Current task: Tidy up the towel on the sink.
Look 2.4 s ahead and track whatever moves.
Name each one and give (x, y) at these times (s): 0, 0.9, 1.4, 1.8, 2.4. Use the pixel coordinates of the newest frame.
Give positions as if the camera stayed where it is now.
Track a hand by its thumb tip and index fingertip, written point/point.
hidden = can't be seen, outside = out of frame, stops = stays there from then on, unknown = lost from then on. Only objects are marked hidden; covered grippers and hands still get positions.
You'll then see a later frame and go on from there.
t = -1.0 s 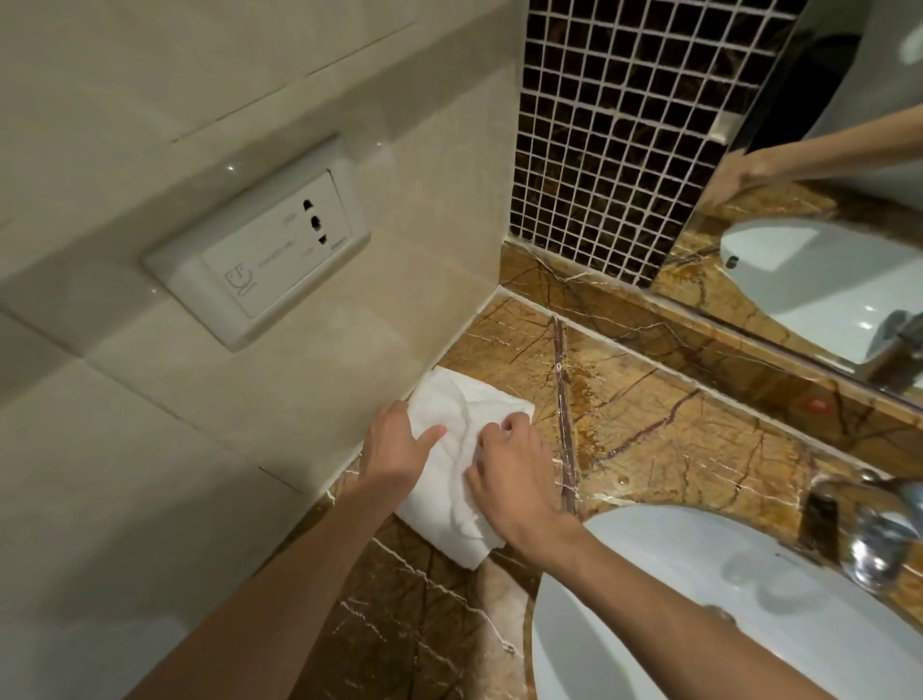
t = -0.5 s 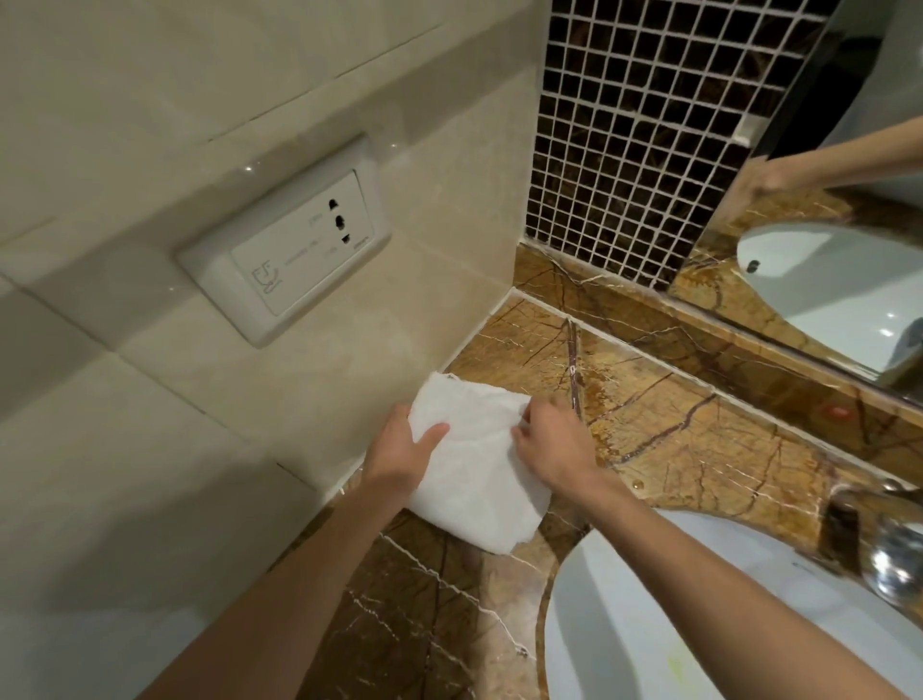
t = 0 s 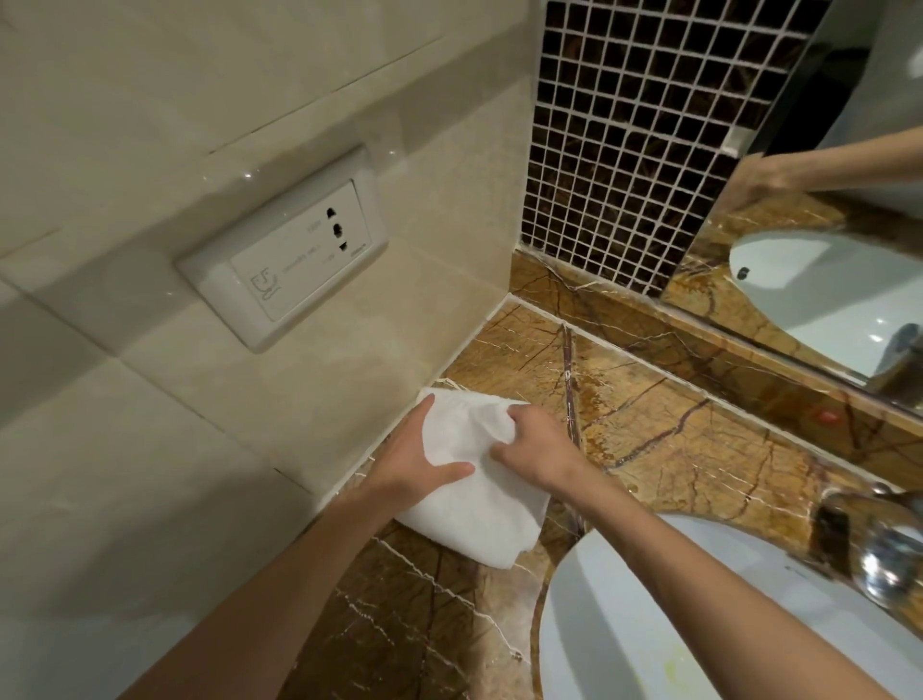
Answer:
white towel: (475, 483) (475, 473) (478, 465) (449, 486) (428, 469)
left hand: (472, 463)/(434, 391) (431, 407)/(419, 416) (474, 467)/(446, 417) (434, 494)/(448, 440) (464, 499)/(434, 457)
right hand: (498, 447)/(495, 444) (503, 424)/(504, 417) (487, 404)/(489, 384) (482, 440)/(493, 426) (456, 460)/(450, 417)

